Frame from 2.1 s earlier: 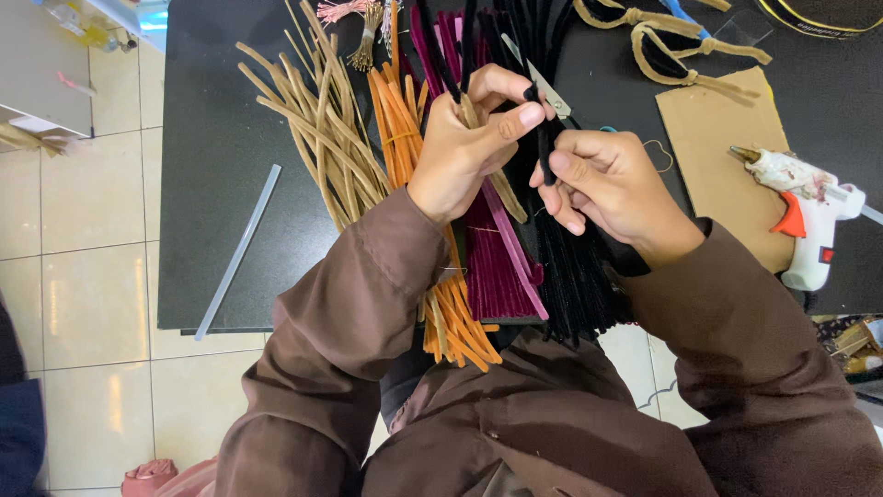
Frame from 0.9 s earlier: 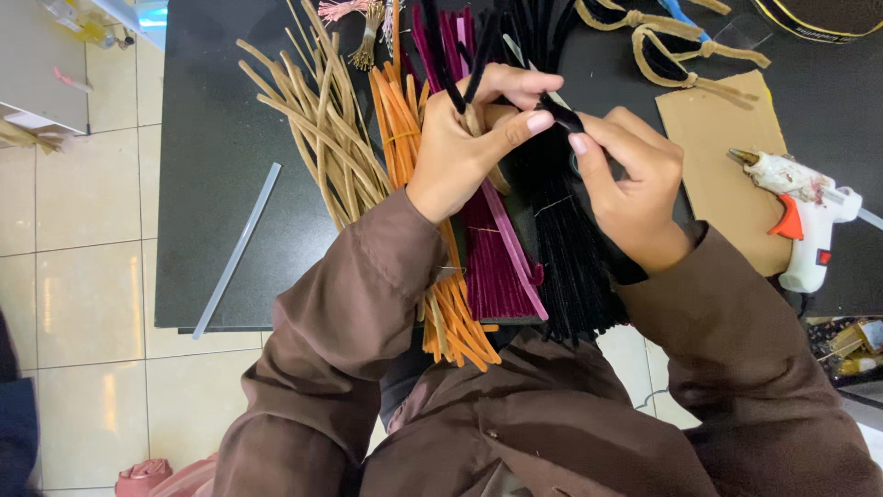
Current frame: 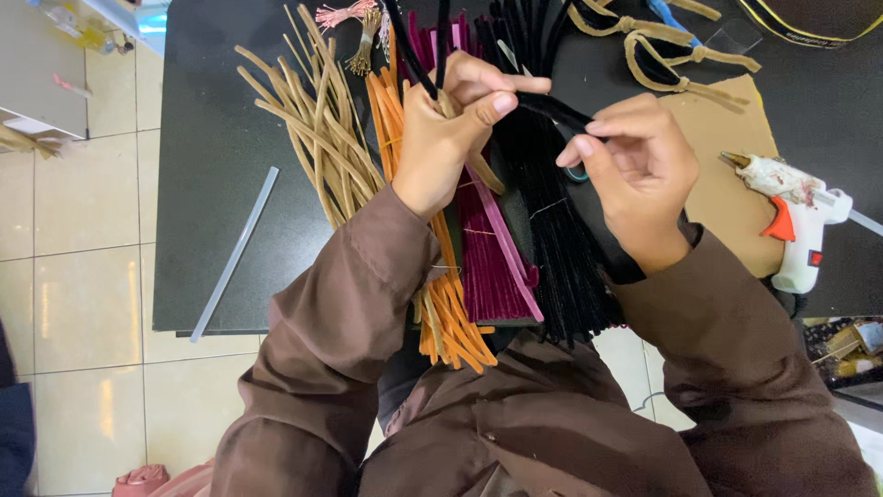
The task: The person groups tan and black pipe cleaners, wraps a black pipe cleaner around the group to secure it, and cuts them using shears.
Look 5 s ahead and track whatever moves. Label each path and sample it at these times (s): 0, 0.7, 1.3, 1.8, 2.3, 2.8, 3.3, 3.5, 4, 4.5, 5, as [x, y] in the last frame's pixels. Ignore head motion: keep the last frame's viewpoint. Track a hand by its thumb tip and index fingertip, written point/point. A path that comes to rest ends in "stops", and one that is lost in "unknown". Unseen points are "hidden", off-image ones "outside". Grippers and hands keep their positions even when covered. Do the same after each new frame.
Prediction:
folded tan pipe cleaner with black prongs: [453, 113] [455, 120] [473, 159] [474, 166] [482, 170] [488, 137] [482, 163] [480, 165] [507, 162] [513, 147] [532, 150]
black pipe cleaner: [563, 113] [540, 132] [543, 131] [550, 136] [563, 135] [547, 140] [558, 145] [555, 151] [598, 129] [573, 151] [577, 133]
left hand: [517, 96]/[507, 97] [495, 89]/[489, 99] [483, 84]/[489, 98] [478, 82]/[484, 97] [497, 90]/[514, 94] [541, 120]/[523, 100] [512, 95]/[515, 100] [509, 91]/[514, 101] [521, 111]/[537, 68] [524, 109]/[509, 76] [532, 108]/[530, 65]
right hand: [581, 137]/[593, 133] [546, 147]/[548, 128] [556, 128]/[546, 131] [550, 131]/[545, 146] [557, 133]/[549, 137] [548, 145]/[556, 145] [568, 144]/[562, 132] [559, 160]/[562, 148] [605, 128]/[603, 129] [580, 159]/[579, 154] [581, 133]/[583, 136]

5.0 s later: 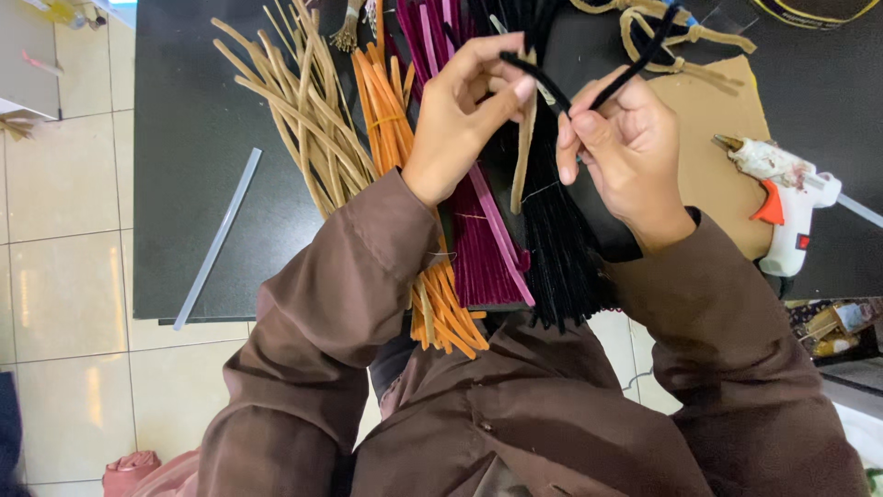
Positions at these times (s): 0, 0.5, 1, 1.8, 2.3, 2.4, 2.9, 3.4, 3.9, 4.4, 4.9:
folded tan pipe cleaner with black prongs: [526, 131] [529, 139] [500, 124] [510, 124] [510, 126] [515, 129] [545, 166] [519, 154] [515, 152] [500, 173] [504, 183]
black pipe cleaner: [573, 113] [636, 71] [577, 97] [558, 126] [566, 120] [566, 117] [596, 90] [587, 108] [584, 105] [575, 96] [579, 107]
left hand: [526, 86]/[524, 40] [551, 120]/[541, 80] [504, 75]/[511, 41] [500, 67]/[482, 70] [503, 72]/[478, 68] [515, 78]/[489, 78] [571, 134]/[558, 131] [562, 118]/[561, 118] [557, 117]/[553, 113] [542, 102]/[540, 103] [553, 113]/[551, 121]
right hand: [576, 113]/[578, 117] [610, 79]/[621, 73] [565, 105]/[564, 102] [558, 122]/[556, 121] [567, 113]/[572, 115] [569, 109]/[573, 115] [589, 93]/[601, 92] [590, 106]/[596, 66] [564, 103]/[581, 100] [640, 92]/[719, 30] [605, 97]/[602, 94]

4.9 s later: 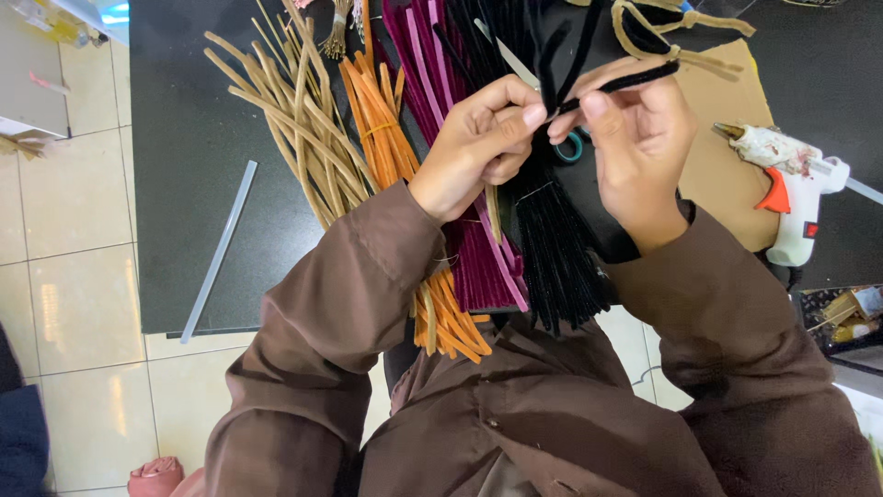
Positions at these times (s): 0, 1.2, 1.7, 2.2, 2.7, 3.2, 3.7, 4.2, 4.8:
folded tan pipe cleaner with black prongs: [493, 186] [493, 135] [510, 139] [514, 149] [516, 151] [517, 153] [500, 137] [506, 145] [506, 142]
black pipe cleaner: [566, 106] [548, 102] [548, 109] [553, 111] [553, 114] [569, 112] [551, 98] [564, 107] [565, 116]
left hand: [538, 114]/[537, 122] [537, 115]/[516, 125] [551, 124]/[540, 91] [548, 130]/[551, 100] [550, 128]/[549, 118] [555, 134]/[558, 119] [537, 114]/[518, 126] [541, 123]/[520, 139] [548, 120]/[556, 113]
right hand: [591, 95]/[589, 91] [556, 117]/[575, 107] [551, 114]/[578, 88] [558, 113]/[555, 85] [558, 111]/[550, 71] [578, 109]/[555, 60] [563, 96]/[566, 90] [559, 109]/[577, 107] [555, 106]/[584, 112]

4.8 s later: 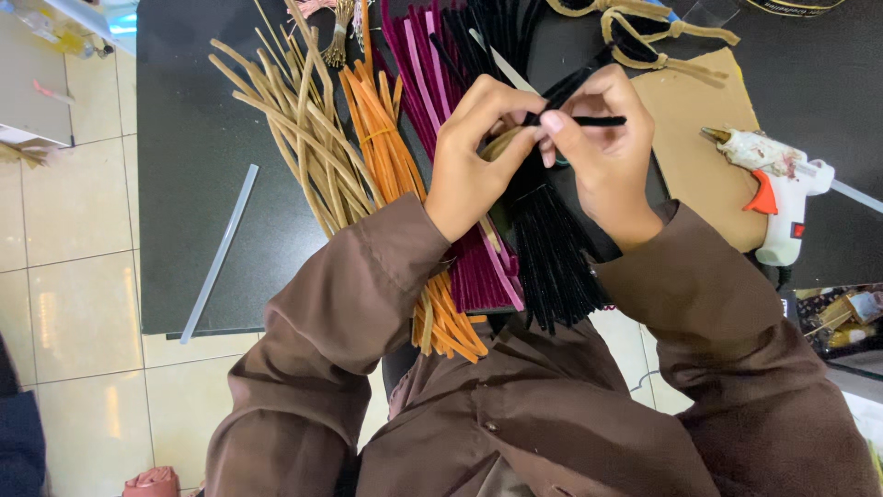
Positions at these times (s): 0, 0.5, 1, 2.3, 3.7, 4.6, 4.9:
folded tan pipe cleaner with black prongs: [498, 144] [489, 145] [493, 178] [494, 143] stops
black pipe cleaner: [555, 119] [560, 106] [561, 105] [568, 114] [574, 104] [561, 103] [557, 104]
left hand: [539, 123]/[545, 116] [535, 113]/[538, 101] [540, 126]/[546, 97] [541, 128]/[520, 110] [538, 124]/[536, 125] [532, 121]/[529, 127] [526, 122]/[521, 127]
right hand: [545, 109]/[572, 116] [572, 103]/[575, 98] [597, 76]/[585, 80] [545, 113]/[552, 114] [559, 103]/[573, 100] [546, 109]/[554, 100] [544, 111]/[550, 96]

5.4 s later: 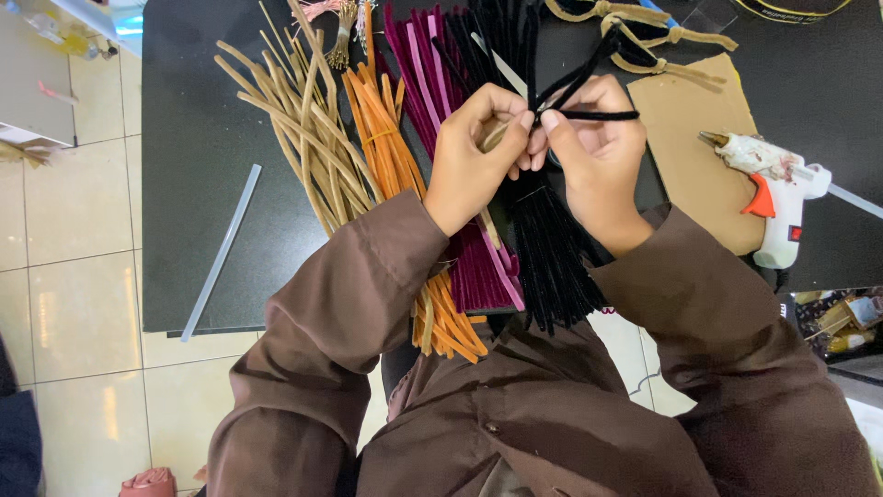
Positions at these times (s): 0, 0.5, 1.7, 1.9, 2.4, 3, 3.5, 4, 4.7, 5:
folded tan pipe cleaner with black prongs: [493, 138] [492, 169] [495, 140] [490, 142] [487, 175] [484, 181] [484, 182] [492, 182] [492, 181] [490, 155]
black pipe cleaner: [557, 113] [568, 111] [564, 109] [565, 108] [562, 110] [563, 106] [557, 106] [560, 97] [574, 101] [573, 101]
left hand: [528, 115]/[524, 126] [526, 112]/[527, 112] [534, 126]/[533, 125] [534, 129]/[533, 122] [533, 130]/[534, 124] [537, 131]/[528, 131] [532, 127]/[525, 131] [534, 124]/[534, 117] [540, 132]/[537, 126] [544, 124]/[532, 134]
right hand: [544, 112]/[562, 117] [553, 110]/[574, 105] [545, 109]/[562, 94] [550, 113]/[552, 109] [543, 113]/[543, 103] [538, 115]/[550, 121] [544, 111]/[530, 99] [550, 105]/[565, 103] [552, 99]/[567, 128] [553, 102]/[569, 126]

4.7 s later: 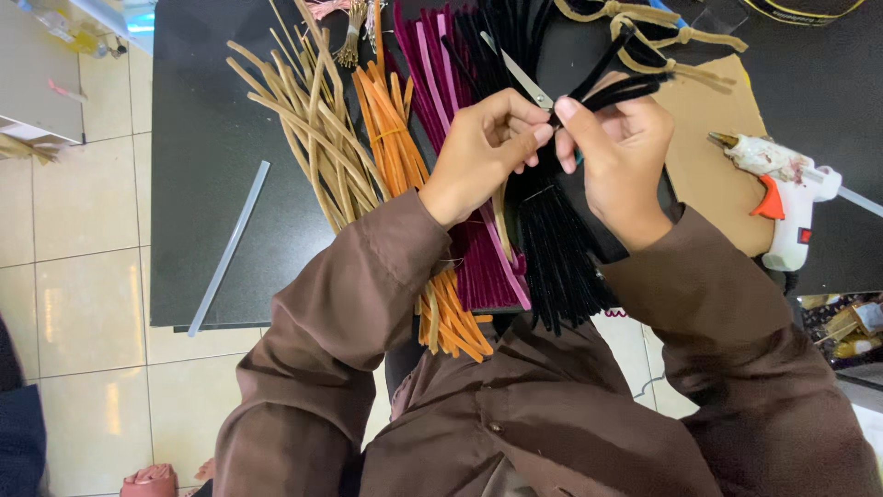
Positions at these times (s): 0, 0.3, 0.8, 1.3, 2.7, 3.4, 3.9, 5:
folded tan pipe cleaner with black prongs: [499, 179] [498, 153] [503, 147] [506, 146] [476, 187] [469, 179] [468, 173] [470, 164]
black pipe cleaner: [582, 101] [582, 101] [585, 103] [585, 105] [574, 105] [548, 102] [548, 86] [556, 83]
left hand: [548, 132]/[545, 125] [552, 123]/[541, 133] [553, 125]/[545, 136] [549, 131]/[526, 149] [527, 113]/[516, 136] [510, 104]/[515, 119] [510, 93]/[503, 116] [515, 93]/[505, 116]
right hand: [560, 99]/[575, 127] [562, 101]/[577, 125] [572, 95]/[560, 99] [566, 100]/[559, 104] [553, 97]/[580, 104] [559, 93]/[552, 77] [591, 69]/[572, 59] [593, 79]/[594, 65]

